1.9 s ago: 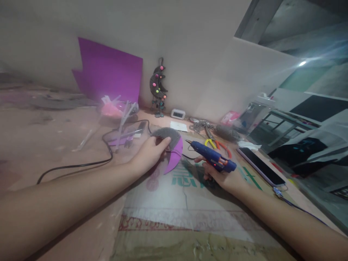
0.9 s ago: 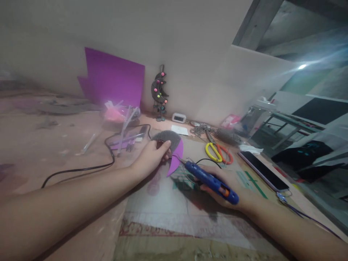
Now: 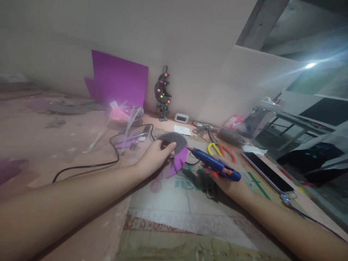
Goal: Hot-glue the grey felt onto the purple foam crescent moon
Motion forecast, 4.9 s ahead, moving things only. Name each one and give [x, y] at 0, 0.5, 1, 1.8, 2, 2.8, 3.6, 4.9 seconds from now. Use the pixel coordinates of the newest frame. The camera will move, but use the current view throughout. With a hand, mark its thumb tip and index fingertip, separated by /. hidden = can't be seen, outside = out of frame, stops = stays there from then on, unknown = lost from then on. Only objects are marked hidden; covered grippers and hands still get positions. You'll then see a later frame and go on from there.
blue hot glue gun: [215, 165] [211, 167] [207, 172] [208, 172] [207, 173] [207, 173] [208, 171] [210, 167]
right hand: [206, 170]/[207, 167] [203, 175]/[205, 172] [200, 180]/[203, 175] [199, 180]/[206, 175] [199, 180]/[206, 176] [200, 179]/[207, 176] [200, 177]/[207, 174] [203, 171]/[210, 171]

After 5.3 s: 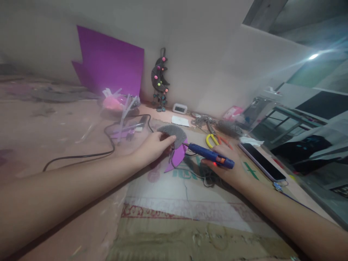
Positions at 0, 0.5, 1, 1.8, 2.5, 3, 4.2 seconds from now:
blue hot glue gun: [210, 155] [210, 154] [213, 151] [216, 151] [217, 138] [195, 116] [196, 116]
thin grey string: [207, 181] [207, 181] [207, 181] [207, 181] [207, 181] [207, 181] [186, 170]
left hand: [178, 137]/[173, 146] [178, 137]/[174, 145] [177, 138]/[174, 144] [177, 137]/[172, 145] [178, 138]/[173, 146] [178, 138]/[172, 146] [174, 131]/[170, 139]
right hand: [203, 160]/[211, 161] [203, 157]/[213, 159] [206, 154]/[214, 157] [208, 153]/[215, 157] [211, 142]/[212, 142] [192, 122]/[194, 119] [183, 163]/[188, 159]

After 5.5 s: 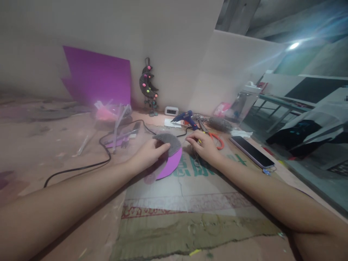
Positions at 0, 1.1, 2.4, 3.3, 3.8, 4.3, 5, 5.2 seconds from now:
thin grey string: [194, 152] [191, 158] [191, 154] [191, 155] [190, 158] [190, 157] [189, 147] [190, 146]
right hand: [187, 139]/[187, 142] [181, 146]/[184, 152] [186, 143]/[186, 146] [186, 142]/[182, 143] [182, 147]/[183, 151] [183, 143]/[187, 149] [189, 136]/[185, 143] [189, 135]/[189, 139]

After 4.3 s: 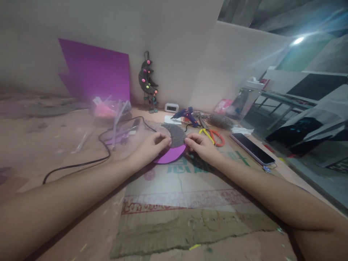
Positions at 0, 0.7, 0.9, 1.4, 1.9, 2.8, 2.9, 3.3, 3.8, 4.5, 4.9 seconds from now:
thin grey string: [190, 154] [189, 144] [190, 143] [188, 142] [188, 142] [188, 141] [188, 141] [189, 148] [189, 152] [189, 144] [189, 150]
left hand: [172, 139]/[168, 143] [174, 151]/[175, 144] [174, 151]/[175, 144] [171, 147]/[171, 140] [171, 148]/[172, 140] stops
right hand: [184, 139]/[187, 146] [189, 132]/[185, 140] [190, 132]/[189, 136] [193, 136]/[191, 132] [195, 139]/[190, 134] [191, 138]/[187, 135] [190, 138]/[187, 135] [184, 140]/[182, 138] [183, 142]/[187, 149] [191, 134]/[193, 140] [185, 140]/[188, 146]

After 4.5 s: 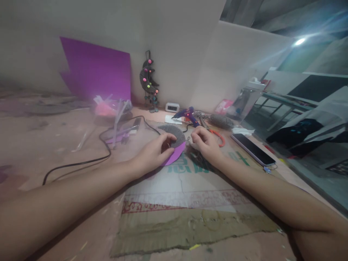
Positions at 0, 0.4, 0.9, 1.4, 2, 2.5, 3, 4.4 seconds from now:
thin grey string: [190, 144] [190, 150] [190, 150] [190, 151] [188, 144] [188, 144] [188, 145] [192, 152]
right hand: [192, 134]/[194, 140] [186, 140]/[189, 146] [185, 141]/[186, 146] [187, 140]/[188, 146] [194, 139]/[190, 141] [195, 141]/[190, 143] [194, 142]/[188, 145] [190, 143]/[190, 145]

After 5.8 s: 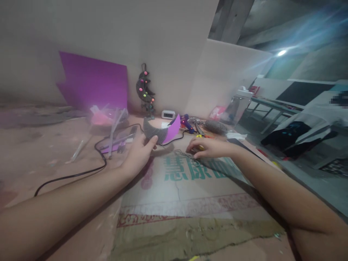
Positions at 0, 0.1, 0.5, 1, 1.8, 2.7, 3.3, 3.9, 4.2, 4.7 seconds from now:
blue hot glue gun: [185, 121] [185, 121] [185, 121] [185, 121] [185, 121] [200, 113] [191, 155] stops
thin grey string: [185, 154] [186, 155] [193, 151] hidden hidden hidden hidden hidden hidden hidden
left hand: [158, 136]/[156, 141] [157, 136]/[156, 141] [158, 138]/[156, 144] [158, 138]/[156, 144] [161, 140]/[162, 141] stops
right hand: [195, 158]/[189, 154] [198, 157]/[194, 155] [203, 147]/[201, 148] [242, 127]/[238, 127] [193, 130]/[194, 123] [197, 122]/[195, 119] [189, 160]/[189, 157] [186, 162]/[189, 159] stops

